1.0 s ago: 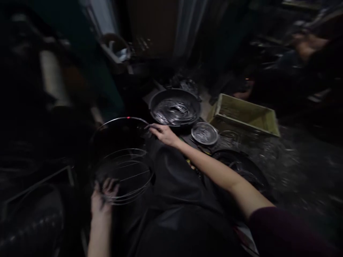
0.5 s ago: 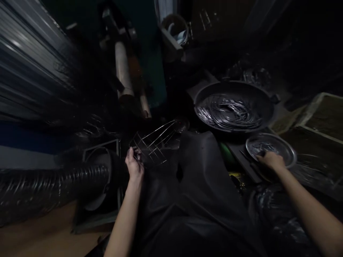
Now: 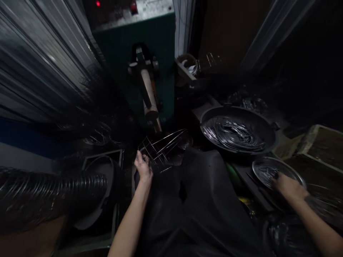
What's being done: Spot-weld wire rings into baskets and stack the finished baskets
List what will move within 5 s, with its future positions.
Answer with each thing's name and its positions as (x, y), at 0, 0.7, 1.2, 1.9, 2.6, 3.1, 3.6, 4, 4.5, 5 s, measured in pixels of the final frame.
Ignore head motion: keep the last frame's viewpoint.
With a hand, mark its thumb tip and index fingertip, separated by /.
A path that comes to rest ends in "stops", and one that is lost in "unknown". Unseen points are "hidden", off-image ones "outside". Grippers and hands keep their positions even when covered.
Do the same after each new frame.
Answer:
wire basket with handle: (160, 150) (145, 147) (145, 147) (144, 148) (142, 148) (143, 160) (159, 161) (162, 161) hidden hidden
left hand: (138, 151)/(143, 150) (127, 155)/(132, 151) (126, 156)/(132, 153) (126, 153)/(131, 151) (123, 150)/(127, 147) (134, 166)/(140, 165) (134, 166)/(143, 164) (144, 162)/(148, 168) unknown
right hand: (273, 177)/(275, 178) (169, 140)/(172, 144) (161, 137)/(164, 140) (159, 136)/(163, 138) (165, 137)/(167, 139) (152, 152)/(149, 152) (170, 175)/(168, 175) (248, 165)/(249, 163) (261, 173)/(267, 172) (271, 169)/(275, 166)

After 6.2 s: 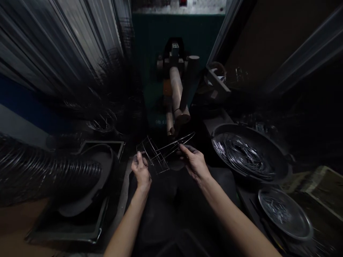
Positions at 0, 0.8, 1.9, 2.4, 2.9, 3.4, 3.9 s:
wire basket with handle: (160, 153) (162, 151) (174, 164) (171, 167) (165, 163) (165, 156) (162, 151)
left hand: (139, 152)/(144, 155) (143, 146)/(147, 152) (161, 168)/(163, 168) (154, 163)/(156, 164) (147, 160)/(150, 161) (146, 154)/(149, 155) (144, 148)/(147, 150)
right hand: (180, 145)/(180, 146) (178, 143)/(181, 145) (197, 168)/(200, 167) (197, 168)/(197, 169) (225, 197)/(221, 196) (196, 158)/(195, 159) (182, 147)/(184, 147)

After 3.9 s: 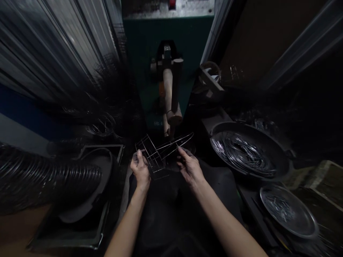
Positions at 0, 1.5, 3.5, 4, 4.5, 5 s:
round wire basket frame: hidden hidden hidden outside (136, 171) (182, 183)
left hand: (140, 151)/(144, 153) (140, 144)/(144, 146) outside outside (109, 160)/(113, 164) (174, 173)/(173, 174)

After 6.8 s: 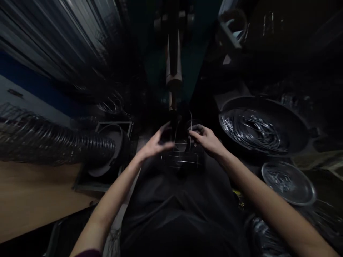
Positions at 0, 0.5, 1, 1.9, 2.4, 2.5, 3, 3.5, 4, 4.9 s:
round wire basket frame: (181, 155) (183, 137) (178, 122) (172, 124) (176, 122) (176, 122) (176, 122) (176, 122) (173, 126) (170, 124)
curved wire handle: (191, 128) (182, 109) (177, 105) (177, 107) hidden hidden hidden hidden hidden hidden
curved wire handle: hidden hidden hidden hidden hidden hidden (275, 95) (209, 100) (178, 103) (171, 106)
left hand: (180, 145)/(175, 123) (177, 135)/(170, 113) (172, 124)/(165, 109) (172, 116)/(168, 104) unknown
right hand: (186, 130)/(189, 130) (179, 103)/(184, 102) (169, 97)/(176, 99) (175, 91)/(175, 93) (268, 126)/(259, 124) (268, 126)/(260, 124) (291, 87)/(274, 100) (207, 111)/(204, 112) (179, 90)/(180, 92) (171, 91)/(176, 94)

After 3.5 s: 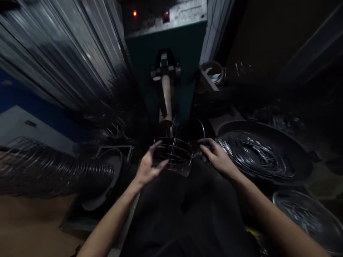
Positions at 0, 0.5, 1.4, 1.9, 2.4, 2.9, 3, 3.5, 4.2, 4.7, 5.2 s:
round wire basket frame: (173, 153) (171, 153) (168, 151) (168, 150) (178, 178) (180, 187) (178, 184) (180, 184) (175, 185) (176, 184) (178, 182)
curved wire handle: (200, 132) (174, 133) (168, 135) (169, 136) hidden hidden hidden hidden hidden hidden hidden
left hand: (172, 159)/(167, 138) (160, 149)/(151, 134) (157, 145)/(148, 129) (157, 144)/(149, 127) (169, 192)/(176, 179) (174, 169)/(182, 168) (183, 165)/(190, 165) (177, 161)/(181, 163) (173, 157)/(178, 165) (166, 179)/(170, 177) (169, 200)/(172, 184)
right hand: (199, 142)/(198, 141) (174, 122)/(176, 122) (168, 122)/(172, 125) (169, 121)/(171, 122) (183, 140)/(187, 141) (187, 148)/(182, 144) (180, 145)/(175, 140) (180, 146)/(172, 137) (173, 189)/(173, 187) (172, 183)/(172, 186) (166, 174)/(171, 176)

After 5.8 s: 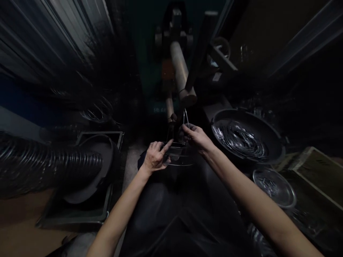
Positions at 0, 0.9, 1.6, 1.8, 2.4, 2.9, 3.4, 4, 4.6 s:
round wire basket frame: (178, 151) (178, 134) (177, 133) (176, 134) (172, 135) (169, 134) (170, 135) (188, 147) (196, 211)
left hand: (171, 157)/(172, 140) (169, 134)/(165, 121) (167, 131)/(163, 117) (166, 131)/(163, 117) (161, 131)/(154, 119) (160, 130)/(154, 120) (162, 131)/(154, 118) (183, 144)/(186, 147) (184, 143)/(180, 150)
right hand: (182, 125)/(182, 129) (178, 109)/(184, 112) (181, 101)/(183, 105) unknown

